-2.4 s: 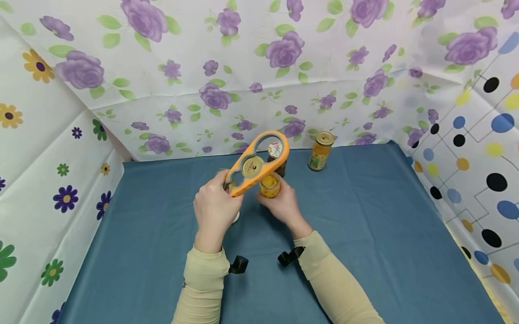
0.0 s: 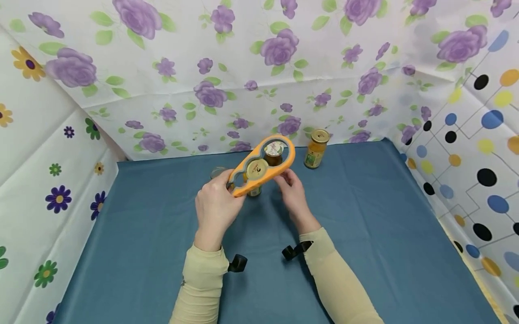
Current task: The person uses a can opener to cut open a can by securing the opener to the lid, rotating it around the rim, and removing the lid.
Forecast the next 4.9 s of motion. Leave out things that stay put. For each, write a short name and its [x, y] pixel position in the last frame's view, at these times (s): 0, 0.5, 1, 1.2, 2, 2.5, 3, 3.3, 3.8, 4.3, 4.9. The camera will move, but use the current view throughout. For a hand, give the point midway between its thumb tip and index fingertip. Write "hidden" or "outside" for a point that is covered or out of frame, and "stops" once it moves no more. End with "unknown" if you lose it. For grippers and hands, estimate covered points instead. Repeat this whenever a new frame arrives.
orange jar opener: [262, 166] [273, 176] [277, 180] [277, 181] [277, 182] [276, 177] [268, 169] [265, 167] [252, 162] stops
gold metal lid: [257, 169] [267, 179] [271, 184] [272, 185] [272, 184] [275, 182] [283, 181] [282, 181] [259, 193] [256, 204] [256, 211]
left hand: [241, 179] [247, 182] [248, 185] [247, 185] [247, 185] [246, 182] [240, 177] [238, 175] [226, 172] stops
right hand: [270, 172] [266, 174] [268, 177] [268, 177] [268, 179] [270, 179] [278, 177] [275, 177] [252, 187] [248, 205] [249, 210]

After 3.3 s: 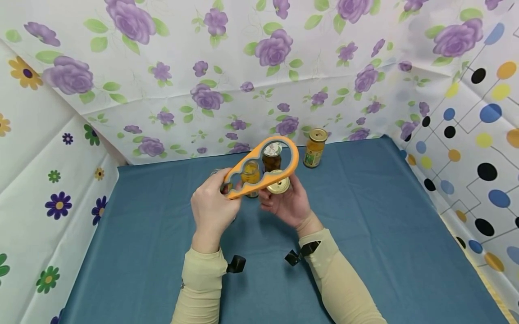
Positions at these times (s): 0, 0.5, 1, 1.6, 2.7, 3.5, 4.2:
orange jar opener: [262, 167] [249, 163] [248, 162] [248, 162] [249, 163] [252, 164] [262, 171]
gold metal lid: [278, 182] [257, 194] [255, 205] [256, 211] stops
left hand: [235, 176] [223, 173] [223, 173] [222, 173] [224, 173] [228, 173] [237, 182]
right hand: [273, 177] [250, 188] [247, 206] [249, 211] [250, 208] [278, 157] [259, 159]

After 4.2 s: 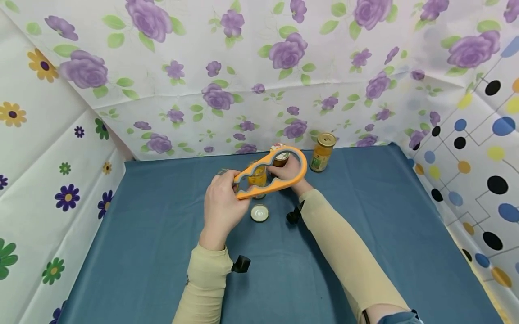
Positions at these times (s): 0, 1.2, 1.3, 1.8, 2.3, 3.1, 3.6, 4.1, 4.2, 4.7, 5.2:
orange jar opener: [271, 173] [291, 188] [292, 188] [298, 185] [299, 185] [295, 192] [298, 188] [298, 189] [298, 189] [294, 189] [294, 187]
glass jar of dark brown food: [280, 161] [289, 199] [289, 199] [296, 197] stops
white patterned lid: [279, 150] [288, 189] [289, 190] [296, 186] [299, 187] [296, 194] [298, 189] stops
left hand: [245, 183] [260, 185] [261, 185] [267, 183] [266, 191] [268, 213] [268, 201] [266, 189] stops
right hand: [266, 161] [271, 194] [272, 195] [277, 194] [279, 196] [276, 199] [278, 196] [277, 194] [277, 195] [274, 195] [272, 192]

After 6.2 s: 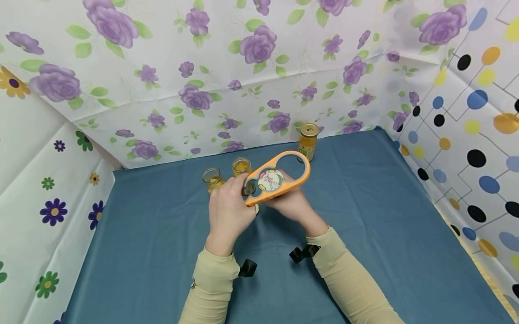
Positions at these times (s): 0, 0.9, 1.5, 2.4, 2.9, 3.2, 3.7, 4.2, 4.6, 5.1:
orange jar opener: [277, 178] [276, 177] [275, 174] [269, 171] [259, 166] [258, 166] [260, 166] [262, 167] stops
glass jar of dark brown food: [272, 192] [269, 190] [272, 187] [274, 182] [288, 173] [288, 174] [285, 175] stops
white patterned lid: [271, 181] [269, 179] [269, 176] [264, 174] [254, 169] [252, 168] [254, 169] [256, 170] stops
left hand: [248, 186] [246, 185] [248, 184] [241, 183] [234, 180] stops
right hand: [258, 183] [258, 183] [259, 182] [264, 178] [279, 170] [279, 173] [277, 174] [280, 176] [282, 182] [279, 183]

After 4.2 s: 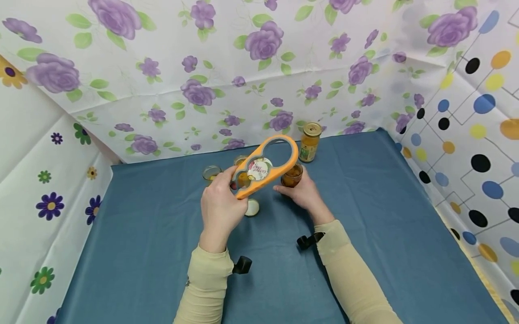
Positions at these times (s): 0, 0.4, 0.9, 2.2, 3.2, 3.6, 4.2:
orange jar opener: [264, 167] [266, 167] [266, 167] [271, 169] [284, 179] [286, 182] [287, 183]
glass jar of dark brown food: [291, 176] [290, 179] [288, 178] [270, 168] stops
white patterned lid: [259, 169] [260, 171] [261, 171] [264, 172] [275, 183] [277, 185] [278, 186]
left hand: [239, 179] [239, 180] [239, 180] [242, 180] [251, 182] stops
right hand: [281, 175] [283, 181] [281, 183] [290, 166] [272, 176] [273, 177] [275, 180]

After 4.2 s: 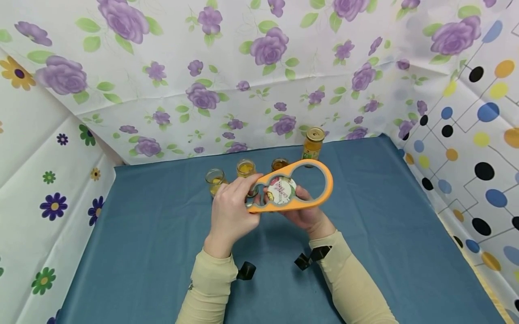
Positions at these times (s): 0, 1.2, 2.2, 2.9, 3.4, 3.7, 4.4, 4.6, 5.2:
orange jar opener: [290, 187] [294, 191] [277, 173] [276, 173] [275, 172] [274, 172] [269, 169] stops
white patterned lid: [281, 190] [286, 193] [281, 204] [280, 207] stops
left hand: [257, 187] [253, 185] [235, 178] [234, 179] [233, 177] stops
right hand: [279, 183] [277, 190] [269, 203] [269, 206] [270, 207] [271, 205] [312, 151] [323, 134] [303, 143]

